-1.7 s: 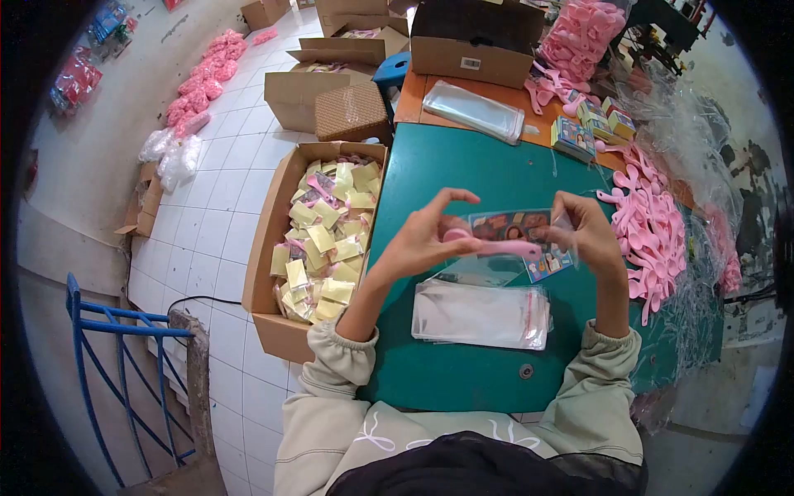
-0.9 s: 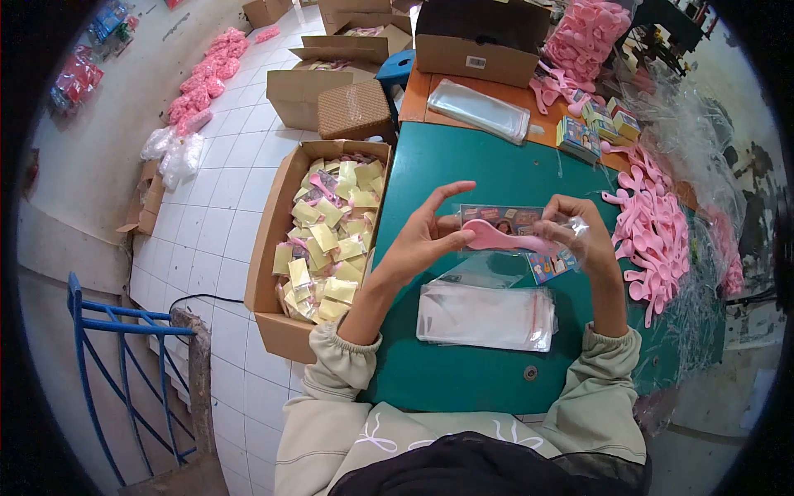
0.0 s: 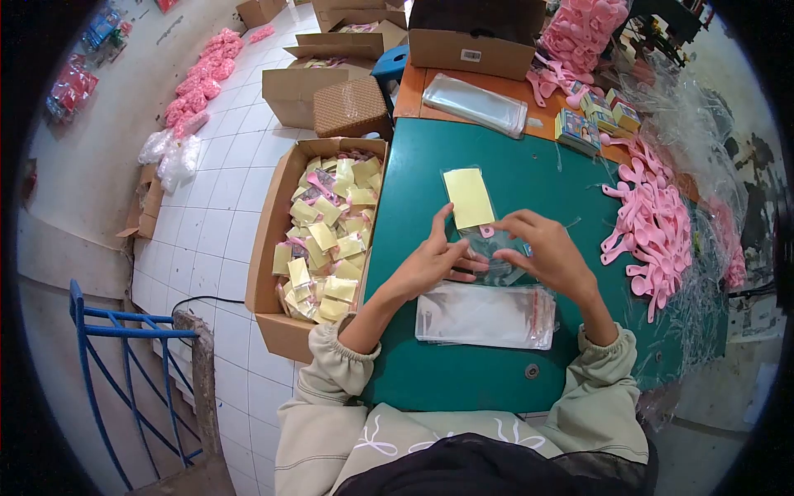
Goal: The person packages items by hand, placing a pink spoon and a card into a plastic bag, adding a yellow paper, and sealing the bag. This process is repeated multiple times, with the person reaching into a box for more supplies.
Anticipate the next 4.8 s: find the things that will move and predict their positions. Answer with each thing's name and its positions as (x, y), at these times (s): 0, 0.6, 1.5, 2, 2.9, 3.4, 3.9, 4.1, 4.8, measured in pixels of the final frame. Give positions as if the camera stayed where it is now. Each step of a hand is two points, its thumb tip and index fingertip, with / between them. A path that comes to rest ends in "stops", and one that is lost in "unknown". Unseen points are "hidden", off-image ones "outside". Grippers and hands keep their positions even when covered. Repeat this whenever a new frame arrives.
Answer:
clear plastic bag: (474, 219) (473, 217) (473, 218) (476, 223) (468, 217) (323, 194) hidden hidden hidden
picture card with yellow back: (469, 197) (470, 203) (470, 198) (474, 212) (467, 210) (322, 190) hidden hidden hidden
left hand: (466, 239)/(451, 211) (463, 251)/(449, 210) (462, 243)/(474, 238) (461, 256)/(458, 249) (464, 246)/(456, 236) (315, 222)/(303, 200) (494, 241)/(493, 209) (487, 244)/(491, 223) (498, 228)/(492, 235)
right hand: (499, 258)/(495, 226) (480, 279)/(483, 266) (561, 227)/(566, 191) (498, 254)/(501, 247) (491, 237)/(495, 233) (611, 212)/(610, 198) (619, 201)/(617, 193) (616, 202)/(615, 194) (577, 177)/(584, 161)

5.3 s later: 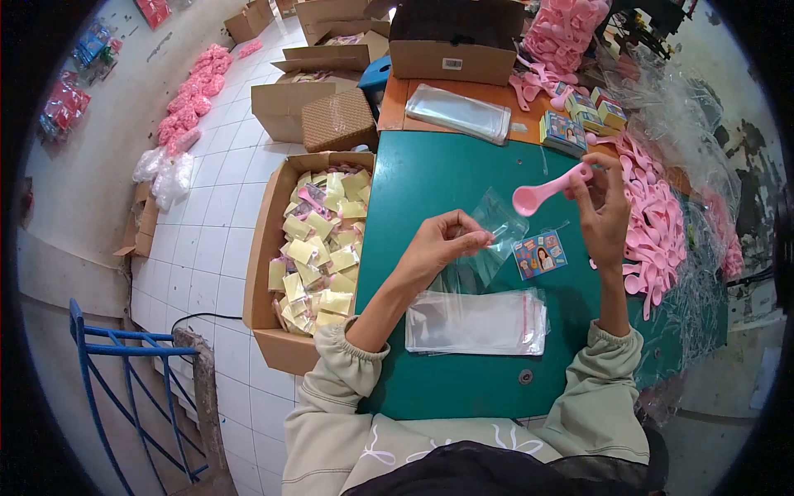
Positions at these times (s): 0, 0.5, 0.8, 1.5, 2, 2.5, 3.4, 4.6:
clear plastic bag: (484, 246) (480, 255) (480, 254) (490, 242) (473, 213) (469, 227) (501, 268) (455, 226)
pink plastic spoon: (551, 188) (534, 200) (532, 207) (514, 231) (451, 249) (444, 258) (479, 281) hidden
picture card with yellow back: hidden hidden hidden hidden hidden (564, 130) (517, 263) (451, 205)
left hand: (483, 232)/(481, 235) (490, 240)/(491, 236) (491, 239)/(494, 229) (491, 235)/(506, 240) (456, 194)/(486, 203) (463, 209)/(484, 218) (497, 256)/(502, 235) (441, 249)/(425, 217)
right hand: (573, 178)/(582, 162) (562, 187)/(571, 169) (554, 191)/(567, 170) (537, 206)/(546, 188) (552, 114)/(548, 118) (578, 126)/(582, 122) (510, 263)/(513, 245) (476, 268)/(470, 248)

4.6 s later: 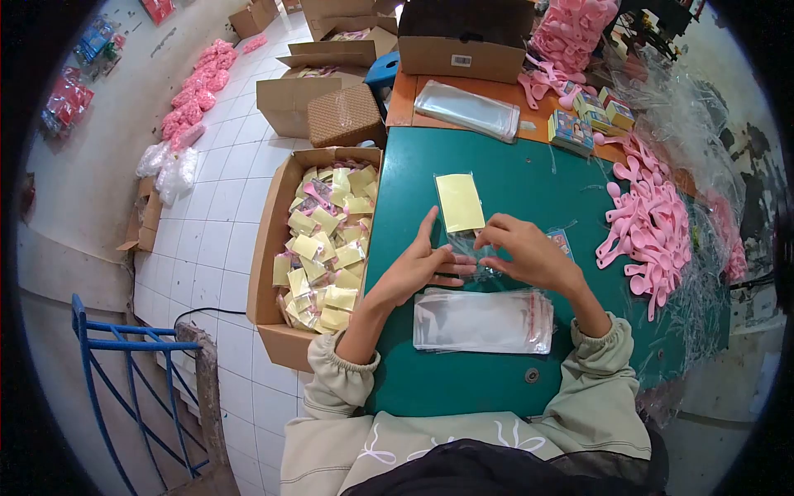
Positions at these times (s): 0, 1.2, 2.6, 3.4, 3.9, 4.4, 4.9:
clear plastic bag: (465, 223) (466, 232) (469, 228) (338, 221) (304, 274) hidden hidden
picture card with yellow back: (460, 202) (464, 209) (469, 223) (337, 217) (303, 271) hidden hidden
bunch of pink plastic spoons: hidden hidden hidden (626, 224) (588, 204) (588, 206) (609, 204)
left hand: (450, 246)/(435, 214) (450, 255)/(459, 241) (460, 256)/(451, 252) (328, 254)/(320, 227) (293, 286)/(289, 276) (372, 233)/(373, 224) (498, 292)/(496, 283)
right hand: (485, 266)/(480, 245) (651, 212)/(640, 192) (495, 249)/(504, 246) (635, 211)/(638, 201) (614, 226)/(611, 208) (611, 209)/(604, 195) (627, 196)/(628, 185)

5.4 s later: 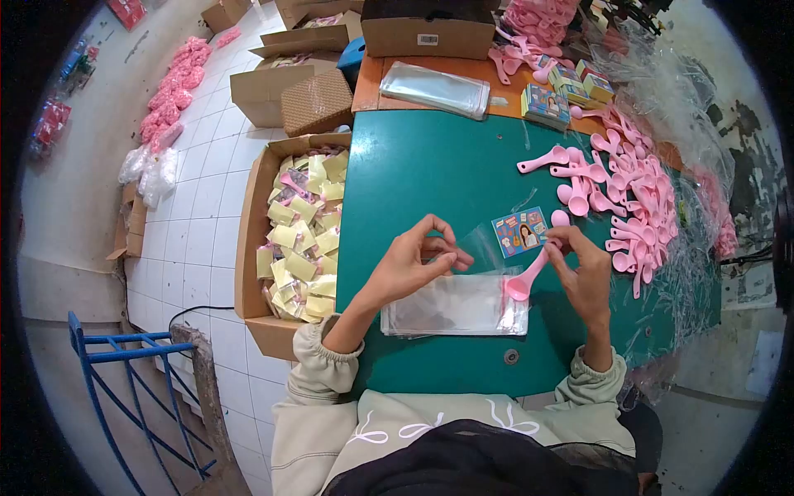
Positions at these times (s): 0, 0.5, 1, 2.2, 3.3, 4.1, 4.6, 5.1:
picture card with yellow back: (521, 232) (521, 232) (521, 232) (522, 238) (487, 280) (459, 260) (457, 265) (420, 253)
clear plastic bag: (459, 270) (461, 280) (461, 291) (415, 236) (461, 286) (483, 268) (470, 274) (426, 273)
pink plastic spoon: (530, 273) (528, 246) (492, 266) (401, 268) (444, 300) (463, 280) (455, 282) (438, 291)
left hand: (457, 257)/(453, 243) (466, 265)/(460, 241) (467, 263)/(473, 245) (382, 221)/(415, 226) (468, 275)/(466, 228) (426, 278)/(425, 228) (424, 272)/(417, 223) (404, 324)/(391, 282)
right hand: (550, 246)/(553, 233) (567, 231)/(570, 220) (526, 244)/(533, 231) (529, 244)/(539, 223) (485, 290)/(488, 271) (498, 270)/(505, 260) (505, 297)/(497, 286) (445, 344)/(443, 318)

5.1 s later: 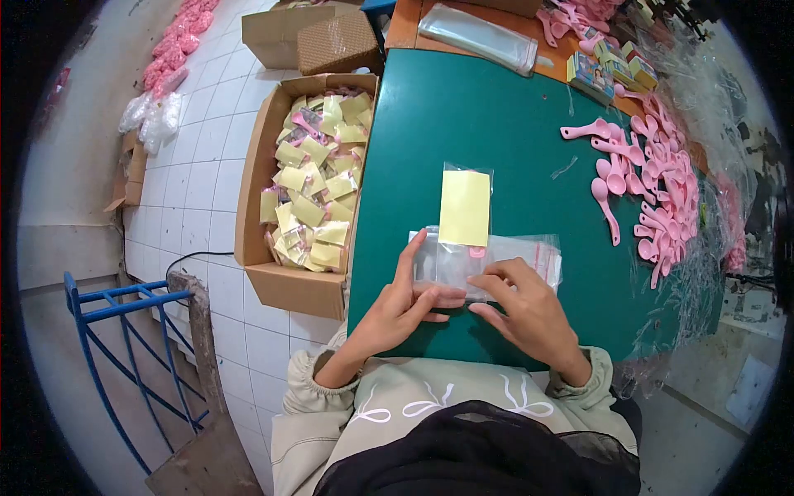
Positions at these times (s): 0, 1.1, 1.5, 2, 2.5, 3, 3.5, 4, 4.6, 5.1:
picture card with yellow back: (464, 207) (471, 238) (466, 227) (464, 228) (463, 245) (462, 245) (364, 208) hidden hidden hidden
clear plastic bag: (464, 231) (473, 256) (467, 255) (466, 259) (462, 251) (461, 250) (367, 214) hidden hidden hidden
pink plastic spoon: (476, 252) (491, 279) (480, 271) (481, 273) (480, 290) (480, 290) (393, 259) hidden hidden hidden
pink plastic spoon: (605, 207) (605, 207) (605, 207) (605, 207) (605, 207) (605, 207) (605, 207) (605, 207) (613, 246) (606, 246)
left hand: (434, 285)/(421, 235) (463, 292)/(455, 237) (447, 284)/(457, 254) (446, 288)/(460, 273) (444, 305)/(445, 296) (444, 291)/(436, 277) (355, 274)/(339, 230) (486, 254)/(490, 228) (493, 247)/(496, 232) (493, 242)/(495, 233)
right hand: (478, 312)/(480, 283) (494, 333)/(497, 322) (657, 268)/(657, 257) (493, 299)/(501, 266) (487, 300)/(491, 293) (489, 284)/(495, 275) (584, 238)/(592, 214) (619, 236)/(621, 223) (640, 269)/(642, 261) (632, 268)/(641, 258)

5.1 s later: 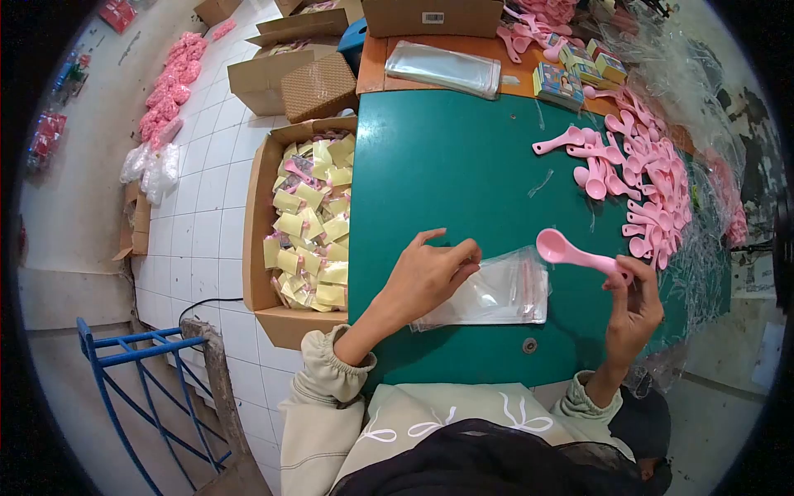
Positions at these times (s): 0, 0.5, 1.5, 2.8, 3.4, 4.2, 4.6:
clear plastic bag: (481, 285) (482, 289) (479, 287) (479, 281) (470, 265) (473, 269) (459, 267)
pink plastic spoon: (581, 257) (559, 278) (557, 272) (487, 281) (438, 286) (445, 298) (436, 309)
pink plastic spoon: (558, 140) (558, 140) (558, 140) (558, 140) (550, 147) (553, 188) (557, 180)
left hand: (472, 269)/(473, 260) (465, 321)/(467, 315) (478, 287)/(473, 258) (483, 269)/(501, 269) (453, 247)/(474, 247) (465, 251)/(480, 250) (447, 251)/(466, 252)
right hand: (612, 273)/(620, 261) (582, 272)/(590, 262) (601, 269)/(623, 256) (523, 316)/(533, 258) (546, 149)/(537, 136) (596, 172)/(602, 145) (580, 95)/(584, 101)

